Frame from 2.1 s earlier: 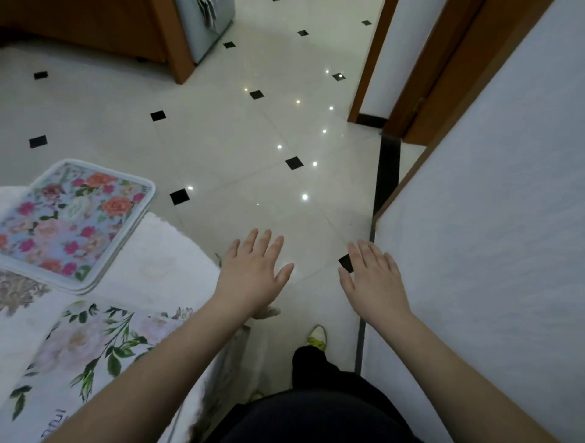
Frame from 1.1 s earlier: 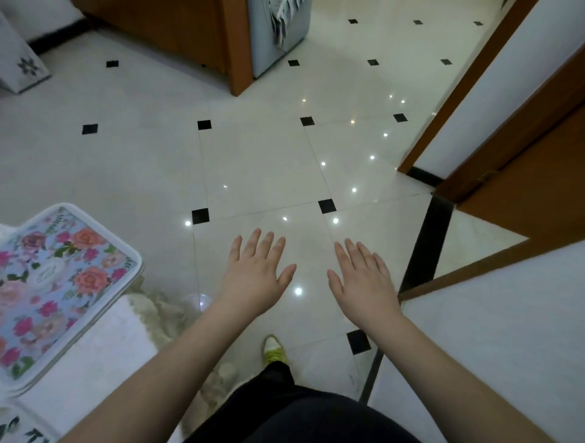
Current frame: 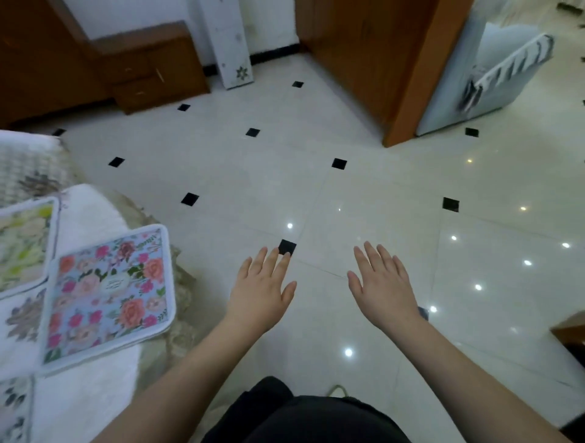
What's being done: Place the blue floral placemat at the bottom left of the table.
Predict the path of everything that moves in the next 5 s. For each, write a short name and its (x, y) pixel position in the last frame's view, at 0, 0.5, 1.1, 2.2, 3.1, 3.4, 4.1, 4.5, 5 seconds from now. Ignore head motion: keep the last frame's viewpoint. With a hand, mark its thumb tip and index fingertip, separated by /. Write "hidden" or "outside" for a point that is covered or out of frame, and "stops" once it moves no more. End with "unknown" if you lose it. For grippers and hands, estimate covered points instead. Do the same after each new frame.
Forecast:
blue floral placemat: (110, 290) (110, 290) (110, 290) (110, 290) (117, 286) (110, 282) (99, 274) (88, 223) (149, 123)
left hand: (293, 280)/(284, 251) (181, 252)/(173, 248) (89, 270)/(77, 268) (108, 312)/(86, 329) (109, 314)/(89, 334) (103, 314)/(65, 344) (69, 322)/(22, 345) (40, 260)/outside (108, 137)/(73, 131)
right hand: (353, 271)/(359, 251) (225, 227)/(234, 217) (105, 228)/(106, 220) (115, 275)/(91, 277) (129, 262)/(98, 251) (109, 252)/(75, 241) (103, 229)/(78, 219) (105, 180)/(84, 166) (170, 92)/(157, 76)

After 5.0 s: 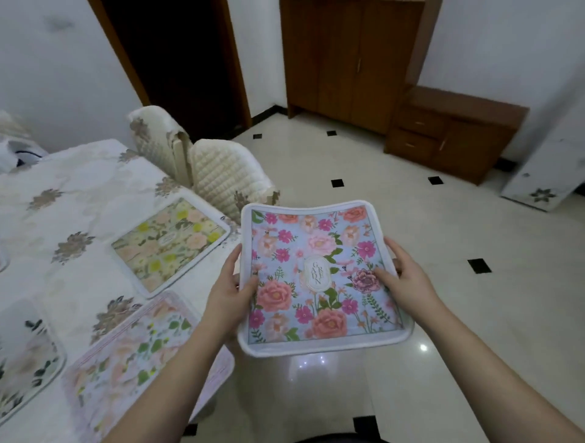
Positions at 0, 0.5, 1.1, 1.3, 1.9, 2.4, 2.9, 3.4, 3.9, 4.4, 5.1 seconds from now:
blue floral placemat: (319, 275) (410, 243) (354, 174) (346, 161) (360, 117) (334, 98) (285, 85) (254, 80) (237, 69) (212, 69) (163, 68)
left hand: (257, 273)/(240, 243) (349, 233)/(336, 204) (309, 173)/(298, 155) (304, 162)/(296, 145) (326, 122)/(317, 109) (303, 106)/(293, 96) (258, 95)/(247, 87) (230, 89)/(218, 85) (218, 81)/(204, 77) (195, 82)/(182, 80) (146, 83)/(132, 78)
right hand: (375, 267)/(382, 235) (470, 249)/(480, 224) (401, 177)/(411, 158) (390, 163)/(399, 146) (393, 120)/(397, 107) (361, 97)/(361, 86) (308, 81)/(308, 72) (273, 77)/(271, 68) (252, 66)/(247, 60) (225, 65)/(219, 59) (176, 64)/(171, 58)

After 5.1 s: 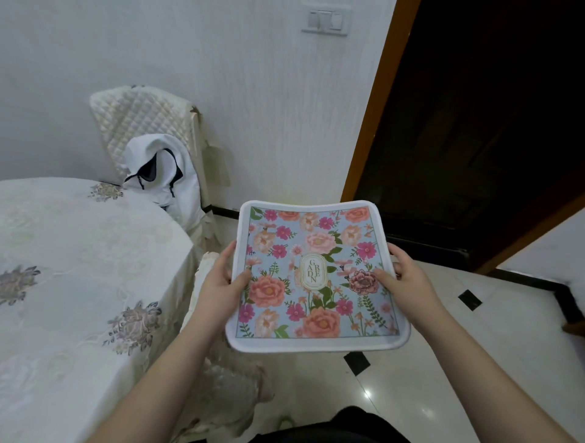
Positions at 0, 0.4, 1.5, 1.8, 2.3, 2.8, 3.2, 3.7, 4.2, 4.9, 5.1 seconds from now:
blue floral placemat: (314, 273) (295, 227) (222, 173) (191, 174) (148, 190) (133, 209) (128, 236) (86, 300) (55, 351) (61, 358) (59, 358)
left hand: (251, 269)/(239, 239) (245, 226)/(231, 203) (183, 184)/(162, 177) (149, 188)/(125, 184) (112, 205)/(84, 211) (99, 225)/(87, 234) (86, 259)/(82, 274) (17, 356)/(15, 365) outside outside outside
right hand: (373, 267)/(378, 243) (340, 213)/(343, 193) (248, 147)/(245, 136) (216, 148)/(211, 137) (166, 160)/(157, 153) (147, 175)/(138, 173) (142, 197)/(135, 199) (108, 247)/(105, 250) (85, 285)/(84, 289) (93, 290)/(98, 293) (76, 286)/(90, 286)

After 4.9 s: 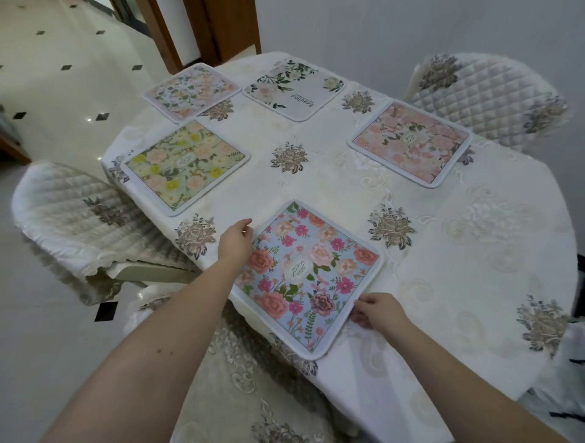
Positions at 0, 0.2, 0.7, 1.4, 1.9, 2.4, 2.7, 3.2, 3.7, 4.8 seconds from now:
left hand: (248, 227)/(248, 219) (256, 242)/(255, 233) (303, 295)/(292, 271) (322, 315)/(302, 293) (305, 331)/(281, 321) (272, 265)/(255, 257) (266, 253)/(253, 246) (264, 252)/(247, 239) (267, 262)/(243, 245) (294, 287)/(274, 272)
right hand: (357, 303)/(352, 308) (364, 289)/(361, 302) (328, 288)/(322, 271) (349, 288)/(339, 264) (363, 266)/(357, 245) (297, 255)/(285, 238) (266, 246)/(256, 232) (267, 246)/(260, 226) (287, 224)/(290, 200) (295, 272)/(284, 254)

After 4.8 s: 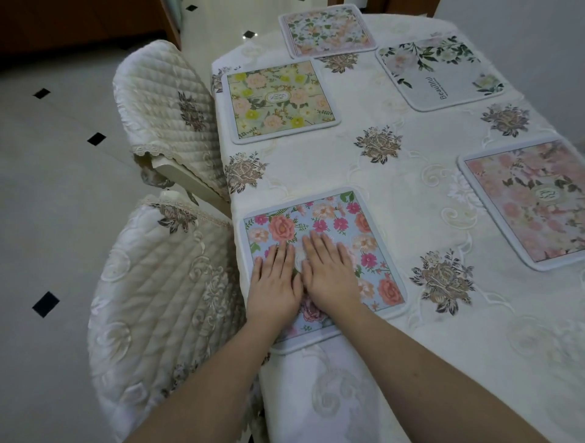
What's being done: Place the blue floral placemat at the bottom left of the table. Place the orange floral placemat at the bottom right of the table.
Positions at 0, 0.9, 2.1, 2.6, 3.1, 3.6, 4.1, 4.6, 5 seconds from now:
left hand: (296, 273)/(288, 247) (269, 312)/(256, 270) outside/(223, 374) outside outside outside outside outside outside
right hand: (307, 260)/(308, 237) (392, 284)/(396, 264) outside/(312, 402) outside outside outside outside outside outside

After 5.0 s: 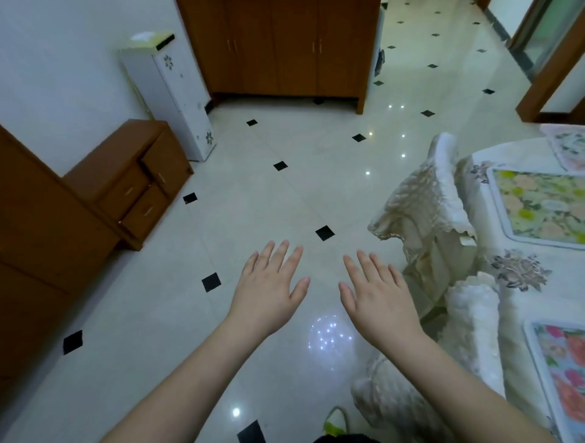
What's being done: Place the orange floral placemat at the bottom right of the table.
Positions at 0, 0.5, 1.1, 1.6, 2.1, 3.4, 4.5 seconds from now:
left hand: (306, 276)/(299, 240) (310, 212)/(310, 194) (275, 146)/(280, 139) (313, 117)/(315, 115) (336, 89)/(338, 89) (454, 49)/(463, 52) (561, 33)/(578, 39)
right hand: (345, 283)/(352, 266) (350, 226)/(354, 215) (313, 172)/(320, 167) (340, 128)/(344, 126) (359, 105)/(363, 109) (461, 60)/(470, 67) (564, 51)/(575, 61)

